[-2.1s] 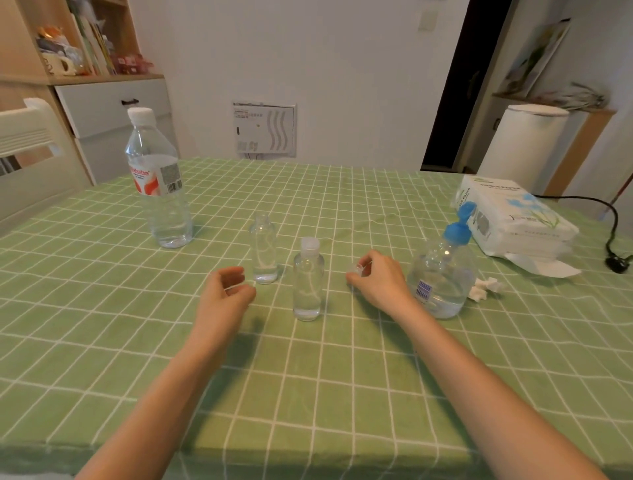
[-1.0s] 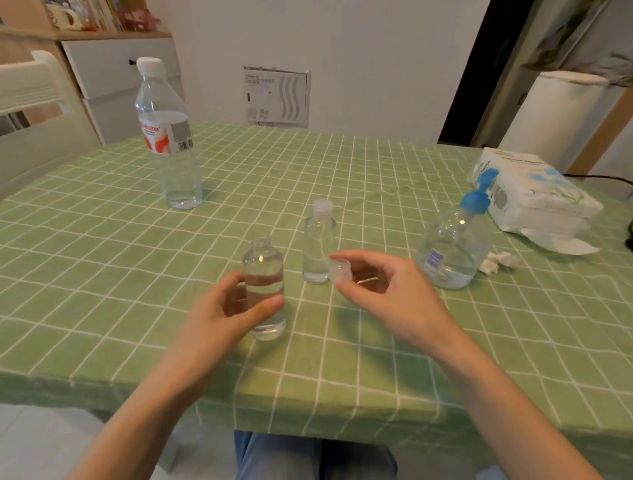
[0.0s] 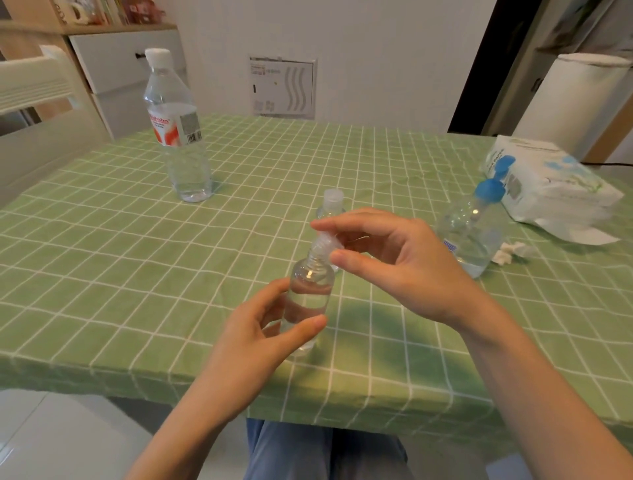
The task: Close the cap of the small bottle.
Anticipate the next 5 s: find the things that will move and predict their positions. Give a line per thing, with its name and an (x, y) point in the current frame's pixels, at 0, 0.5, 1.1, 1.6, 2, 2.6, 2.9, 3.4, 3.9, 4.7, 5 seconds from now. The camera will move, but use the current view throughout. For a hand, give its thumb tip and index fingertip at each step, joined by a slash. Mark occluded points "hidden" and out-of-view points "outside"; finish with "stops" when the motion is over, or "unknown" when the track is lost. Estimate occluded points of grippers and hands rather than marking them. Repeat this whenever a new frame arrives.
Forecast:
small clear plastic bottle: (308, 301) (311, 308) (318, 302) (317, 302) (319, 302) (311, 299) (316, 302) (311, 300) (309, 289) (280, 264) (269, 233)
small clear plastic bottle: (330, 224) (330, 224) (330, 224) (330, 224) (330, 224) (330, 224) (330, 224) (330, 224) (330, 224) (331, 239) (332, 229)
small translucent bottle cap: (325, 247) (327, 251) (332, 246) (333, 245) (333, 245) (324, 245) (328, 244) (323, 243) (319, 238) (268, 211) (259, 187)
left hand: (329, 325)/(324, 288) (336, 327)/(327, 295) (340, 322)/(333, 289) (341, 321)/(334, 288) (343, 322)/(335, 287) (335, 317)/(329, 285) (339, 320)/(332, 285) (334, 318)/(328, 284) (335, 303)/(323, 281) (301, 250)/(298, 249) (283, 218)/(285, 225)
right hand: (328, 256)/(309, 223) (318, 263)/(308, 238) (305, 262)/(318, 243) (305, 266)/(326, 242) (306, 262)/(327, 243) (311, 252)/(301, 223) (311, 256)/(310, 230) (308, 257)/(302, 235) (300, 249)/(302, 230) (304, 245)/(317, 229) (310, 237)/(315, 222)

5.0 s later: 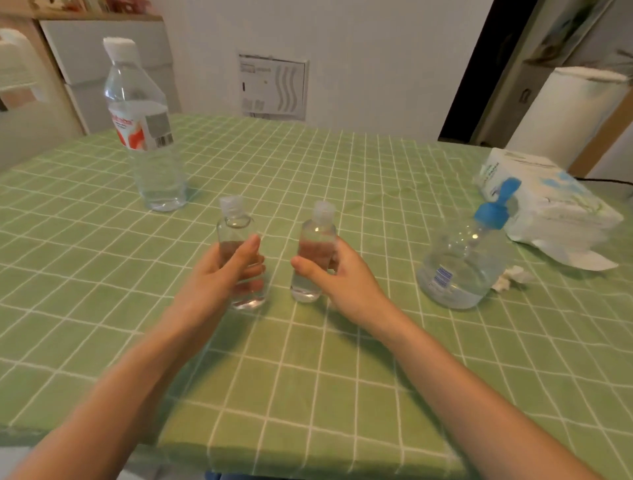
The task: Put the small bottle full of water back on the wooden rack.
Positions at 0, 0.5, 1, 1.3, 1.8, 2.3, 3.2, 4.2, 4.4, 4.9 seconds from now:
small clear plastic bottle: (241, 259) (228, 225) (158, 245) (151, 332) (28, 410) outside hidden outside outside outside
small clear plastic bottle: (315, 256) (325, 208) (407, 232) (421, 301) (352, 257) (93, 309) outside outside outside outside
small translucent bottle cap: (231, 205) (229, 182) (158, 193) (151, 266) (12, 321) outside hidden outside outside outside
left hand: (257, 243)/(262, 246) (248, 213)/(249, 215) (183, 224)/(197, 238) (173, 300)/(192, 305) (57, 368)/(87, 348) outside unknown
right hand: (290, 261)/(297, 243) (314, 216)/(311, 210) (388, 238)/(377, 237) (399, 297)/(388, 297) (323, 271)/(318, 265) (32, 327)/(113, 307) outside outside outside outside

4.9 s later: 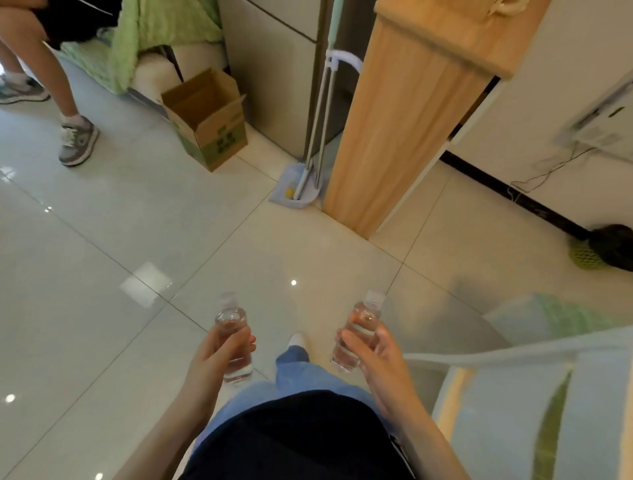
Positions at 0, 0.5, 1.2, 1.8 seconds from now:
small clear plastic bottle: (233, 342) (298, 213) (344, 94) outside
small clear plastic bottle: (357, 335) (399, 226) (424, 114) outside
small translucent bottle cap: (228, 300) (298, 181) (351, 70) outside
left hand: (244, 333)/(250, 325) (310, 209)/(311, 206) (356, 88)/(356, 91) outside
right hand: (341, 337)/(344, 318) (384, 223)/(390, 213) (414, 112)/(419, 105) outside

